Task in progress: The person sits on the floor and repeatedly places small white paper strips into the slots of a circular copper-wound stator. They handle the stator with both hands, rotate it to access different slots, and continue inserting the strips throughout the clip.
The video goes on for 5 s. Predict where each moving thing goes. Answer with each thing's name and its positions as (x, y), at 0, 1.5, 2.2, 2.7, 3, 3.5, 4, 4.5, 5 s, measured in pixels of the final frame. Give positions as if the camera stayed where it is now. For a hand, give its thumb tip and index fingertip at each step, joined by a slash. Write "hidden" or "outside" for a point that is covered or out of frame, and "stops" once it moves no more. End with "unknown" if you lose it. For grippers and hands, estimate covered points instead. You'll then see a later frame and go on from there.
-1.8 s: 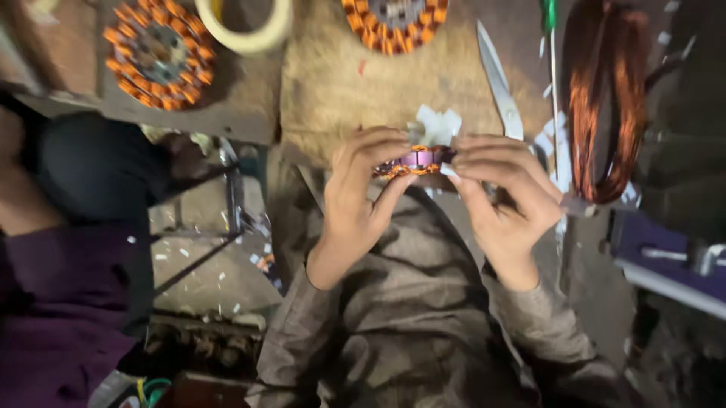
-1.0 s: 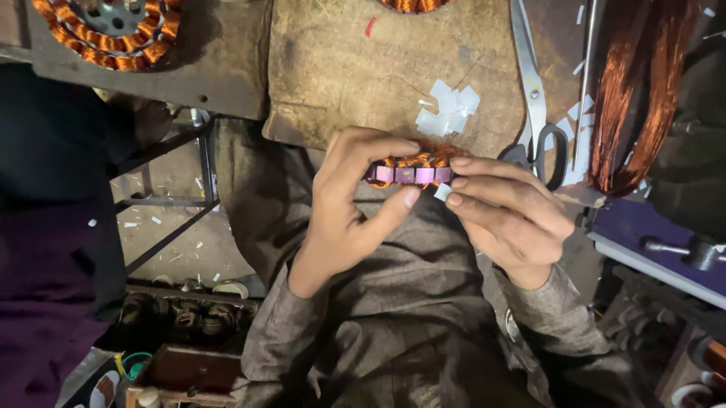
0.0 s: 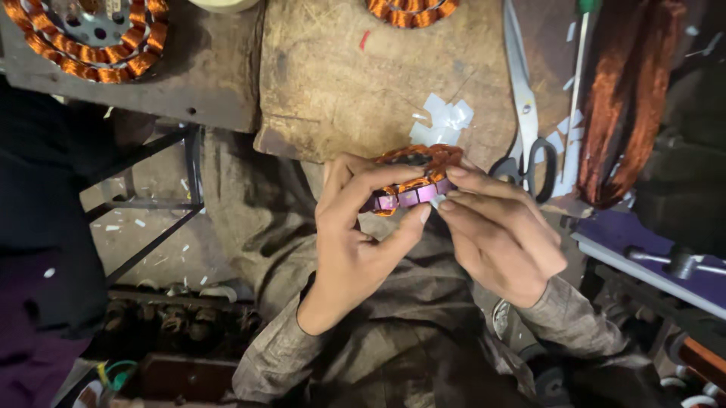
copper-wound stator with purple rim: (411, 181) (404, 199) (420, 176) (402, 166) (393, 165) (373, 101) (370, 106) stops
small white paper strip: hidden hidden hidden hidden hidden hidden (442, 154) (429, 190) (413, 215)
left hand: (423, 211)/(413, 174) (432, 254)/(407, 204) (412, 193)/(402, 165) (406, 183)/(410, 182) (398, 171)/(405, 165) (350, 76)/(334, 45) (322, 102)/(308, 86) (409, 212)/(401, 192) (403, 219)/(402, 209)
right hand: (444, 201)/(448, 199) (415, 238)/(430, 194) (442, 201)/(469, 172) (425, 173)/(445, 170) (422, 160)/(433, 155) (436, 184)/(467, 150) (425, 187)/(442, 166) (434, 198)/(435, 177) (420, 220)/(421, 208)

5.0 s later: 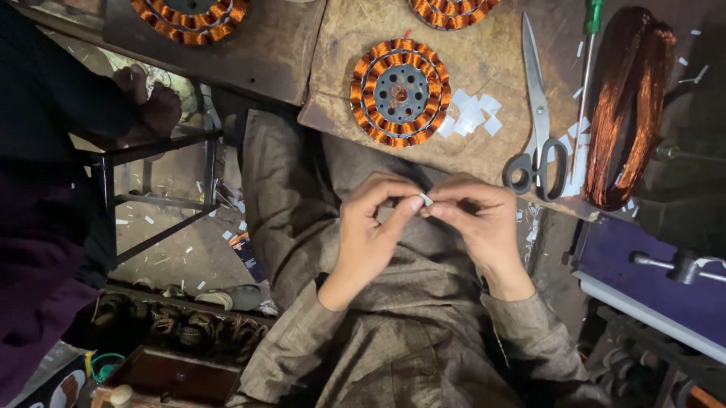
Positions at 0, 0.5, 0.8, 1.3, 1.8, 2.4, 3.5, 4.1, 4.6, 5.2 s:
copper-wound stator with purple rim: (399, 93) (399, 93) (399, 93) (404, 99) (430, 157) (445, 167) (427, 178) (449, 165) (390, 84) (386, 86)
small white paper strip: (425, 199) (426, 200) (433, 203) (503, 154) (458, 171) (464, 182) (451, 191) hidden hidden hidden
left hand: (417, 199)/(417, 190) (424, 212)/(421, 196) (430, 206)/(423, 196) (397, 68)/(373, 48) (432, 172)/(419, 142) (451, 185)/(450, 150) (446, 213)/(426, 175) (452, 179)/(459, 174) (374, 56)/(362, 35) (347, 110)/(334, 92)
right hand: (430, 208)/(432, 197) (430, 199)/(435, 196) (437, 202)/(438, 194) (506, 153)/(510, 150) (463, 172)/(472, 171) (463, 187)/(477, 180) (449, 202)/(467, 172) (471, 170)/(483, 167) (454, 167)/(482, 143) (443, 187)/(476, 146)

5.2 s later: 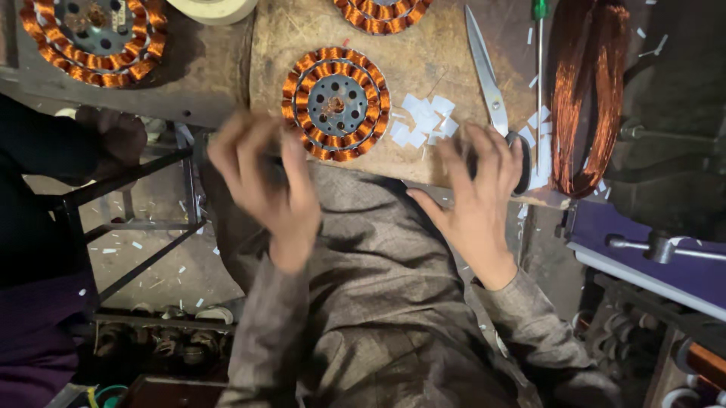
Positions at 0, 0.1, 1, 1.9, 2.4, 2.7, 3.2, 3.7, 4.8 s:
copper-wound stator with purple rim: (336, 104) (336, 104) (336, 104) (336, 104) (356, 109) (374, 150) (374, 171) (392, 168) (380, 184)
small white paper strip: (434, 138) (434, 138) (394, 240) (391, 224) (467, 174) (423, 162) (390, 182) (412, 172) (385, 194)
left hand: (291, 137)/(274, 121) (318, 180)/(314, 179) (392, 222)/(390, 217) (398, 221)/(387, 207) (361, 85)/(311, 62) (386, 167)/(356, 136) (380, 191)/(374, 153) (402, 187)/(394, 152) (402, 228)/(374, 169)
right hand: (415, 194)/(442, 150) (422, 188)/(440, 177) (403, 227)/(406, 213) (406, 212)/(404, 202) (469, 160)/(472, 159) (429, 163)/(439, 162) (407, 191)/(416, 186) (415, 184)/(417, 174) (391, 210)/(395, 157)

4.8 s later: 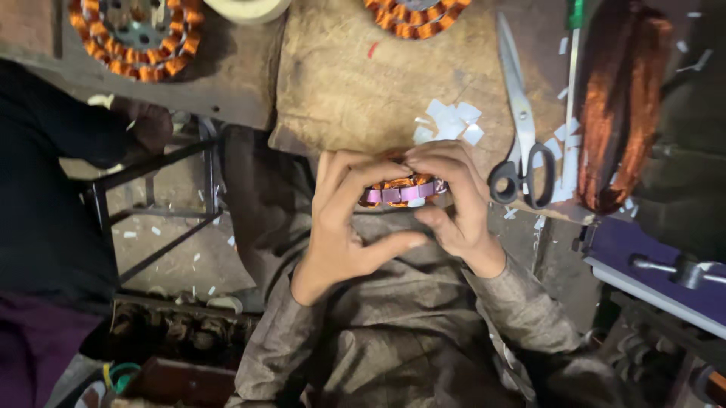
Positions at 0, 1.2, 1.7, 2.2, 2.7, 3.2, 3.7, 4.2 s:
small white paper strip: (416, 202) (423, 218) (436, 225) (436, 229) (439, 228) (438, 226) (416, 219) (423, 210)
left hand: (422, 234)/(398, 173) (423, 226)/(404, 186) (433, 235)/(415, 196) (434, 240)/(418, 199) (438, 241)/(424, 201) (435, 237)/(420, 197) (428, 240)/(397, 184) (432, 238)/(399, 182)
right hand: (412, 215)/(419, 161) (429, 212)/(455, 188) (446, 208)/(477, 190) (454, 198)/(478, 174) (452, 215)/(461, 185) (450, 219)/(457, 189) (406, 220)/(421, 176) (410, 216)/(425, 173)

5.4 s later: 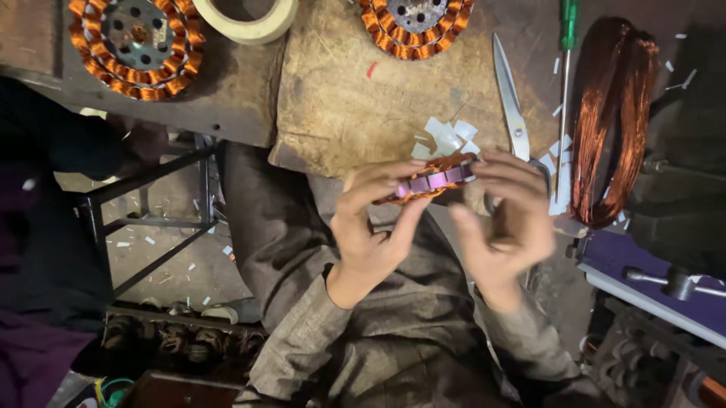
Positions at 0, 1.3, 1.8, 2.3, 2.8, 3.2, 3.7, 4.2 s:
copper-wound stator with purple rim: (431, 180) (454, 184) (455, 189) (446, 179) (446, 161) (450, 159) (449, 158) (447, 165)
left hand: (435, 195)/(397, 182) (444, 199)/(444, 167) (449, 192)/(448, 159) (453, 194)/(448, 166) (454, 189)/(459, 159) (458, 185)/(446, 149) (443, 185)/(441, 147) (453, 185)/(444, 144)
right hand: (457, 199)/(494, 182) (478, 223)/(496, 191) (484, 219)/(494, 207) (477, 212)/(481, 203) (491, 201)/(497, 201) (493, 196)/(499, 197) (478, 207)/(476, 209) (473, 204)/(475, 207)

